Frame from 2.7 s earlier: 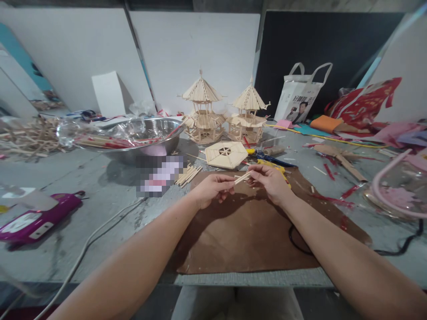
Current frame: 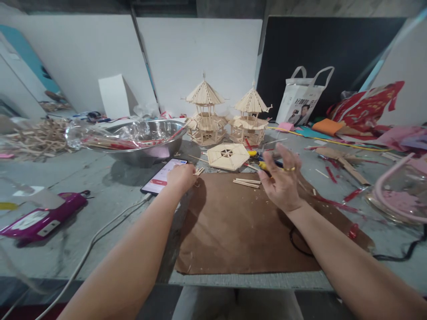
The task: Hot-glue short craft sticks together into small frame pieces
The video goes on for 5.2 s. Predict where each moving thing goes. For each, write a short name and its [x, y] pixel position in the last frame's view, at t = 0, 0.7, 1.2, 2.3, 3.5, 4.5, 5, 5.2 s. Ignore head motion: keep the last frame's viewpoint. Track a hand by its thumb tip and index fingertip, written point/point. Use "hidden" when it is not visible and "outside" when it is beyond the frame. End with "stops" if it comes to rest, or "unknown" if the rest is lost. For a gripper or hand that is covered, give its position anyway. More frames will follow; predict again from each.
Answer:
yellow hot glue gun: [272, 166] [272, 166] [272, 166] [272, 166] [272, 166] [274, 171] [277, 160] [278, 155]
left hand: [197, 177]/[194, 175] [195, 181]/[195, 179] [197, 179]/[198, 178] [232, 186]/[231, 190] [231, 186]/[229, 189] [233, 183]/[232, 187] stops
right hand: [262, 173]/[263, 154] [252, 179]/[247, 176] [250, 182]/[244, 179] [251, 186]/[252, 187] [249, 183]/[248, 183] [271, 173]/[280, 170] unknown

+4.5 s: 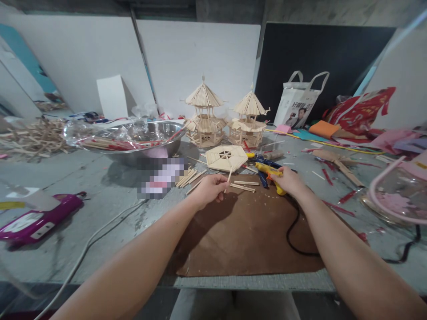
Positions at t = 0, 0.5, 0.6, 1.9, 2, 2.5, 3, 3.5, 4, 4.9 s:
yellow hot glue gun: [272, 172] [274, 162] [276, 157] [257, 170] [257, 170] [258, 170] [259, 168] stops
short craft sticks in a narrow frame: [229, 179] [229, 179] [229, 177] [225, 173] [225, 173] [226, 173] [226, 173] [227, 173] [216, 173] [198, 174]
left hand: [231, 185]/[230, 189] [231, 185]/[230, 188] [231, 184]/[230, 187] [228, 178]/[227, 180] stops

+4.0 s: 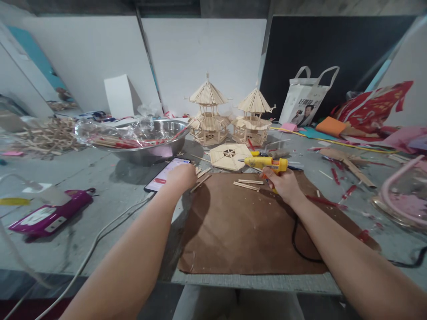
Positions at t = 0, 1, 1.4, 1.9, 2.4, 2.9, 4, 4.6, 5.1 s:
yellow hot glue gun: [268, 164] [265, 165] [283, 158] [282, 169] [281, 170] stops
short craft sticks in a narrow frame: [219, 171] [202, 172] [204, 168] [206, 163] [238, 172] [244, 183] [244, 185] [251, 181] [236, 169]
right hand: [264, 169]/[263, 176] [262, 172]/[260, 177] [276, 162]/[276, 167] [279, 167]/[282, 171] unknown

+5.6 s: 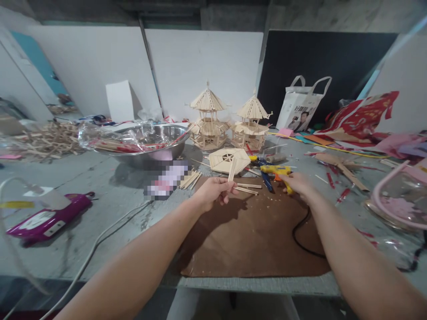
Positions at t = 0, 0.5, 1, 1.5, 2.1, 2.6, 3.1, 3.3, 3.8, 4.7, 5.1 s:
yellow hot glue gun: [273, 172] [267, 165] [266, 167] [255, 178] [254, 178] [255, 177] [258, 174] [260, 173] [264, 170] stops
short craft sticks in a narrow frame: [232, 171] [238, 177] [230, 172] [224, 168] [226, 168] [227, 168] [227, 169] [228, 170] stops
left hand: [235, 183]/[235, 187] [240, 190]/[240, 195] [234, 184]/[234, 189] [228, 181]/[227, 184] [230, 181]/[229, 185] [231, 181]/[229, 186] [230, 182]/[230, 186] [231, 183]/[230, 186] [233, 184]/[231, 189] stops

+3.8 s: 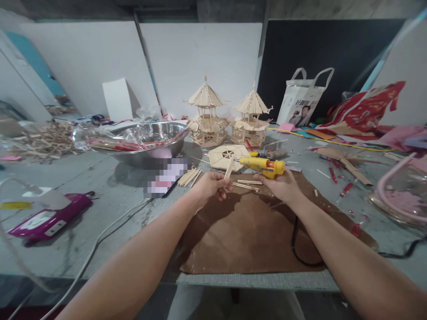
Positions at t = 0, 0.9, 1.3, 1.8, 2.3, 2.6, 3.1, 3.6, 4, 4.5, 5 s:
yellow hot glue gun: [265, 165] [267, 164] [267, 164] [271, 163] [285, 163] [281, 169] stops
short craft sticks in a narrow frame: [230, 168] [231, 169] [231, 169] [232, 169] [232, 170] [235, 170] [241, 175] [248, 182] [249, 181] stops
left hand: [233, 181]/[231, 186] [234, 181]/[232, 186] [235, 181]/[232, 186] [235, 182]/[233, 187] [235, 182]/[234, 187] [237, 184]/[236, 188] [242, 189]/[240, 195] [246, 198]/[245, 203] [246, 196]/[246, 201] [246, 193]/[246, 197] [245, 193]/[247, 198]
right hand: [255, 176]/[257, 169] [258, 174]/[258, 167] [257, 175]/[258, 167] [260, 171]/[262, 167] [279, 162]/[281, 170] [278, 165]/[282, 178] [266, 169]/[263, 170] [258, 178]/[255, 172] [258, 177]/[256, 173] [259, 174]/[259, 171] [260, 173]/[260, 171]

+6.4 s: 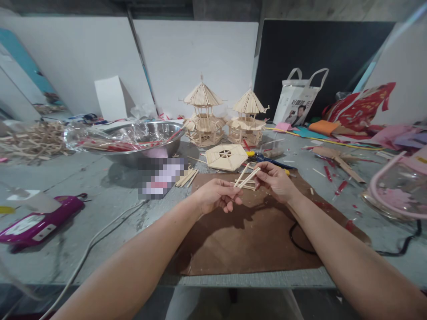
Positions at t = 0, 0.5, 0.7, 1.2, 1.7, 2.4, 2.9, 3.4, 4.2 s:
left hand: [241, 190]/[242, 195] [242, 191]/[243, 197] [244, 194]/[244, 201] [246, 196]/[240, 206] [240, 198]/[235, 207] [245, 195]/[239, 202] [245, 185]/[246, 196] [245, 187]/[243, 199] [243, 188]/[244, 195]
right hand: [258, 173]/[257, 171] [257, 173]/[256, 171] [256, 174]/[255, 171] [253, 176]/[253, 172] [250, 177]/[251, 174] [252, 176]/[252, 174] [253, 177]/[251, 174] stops

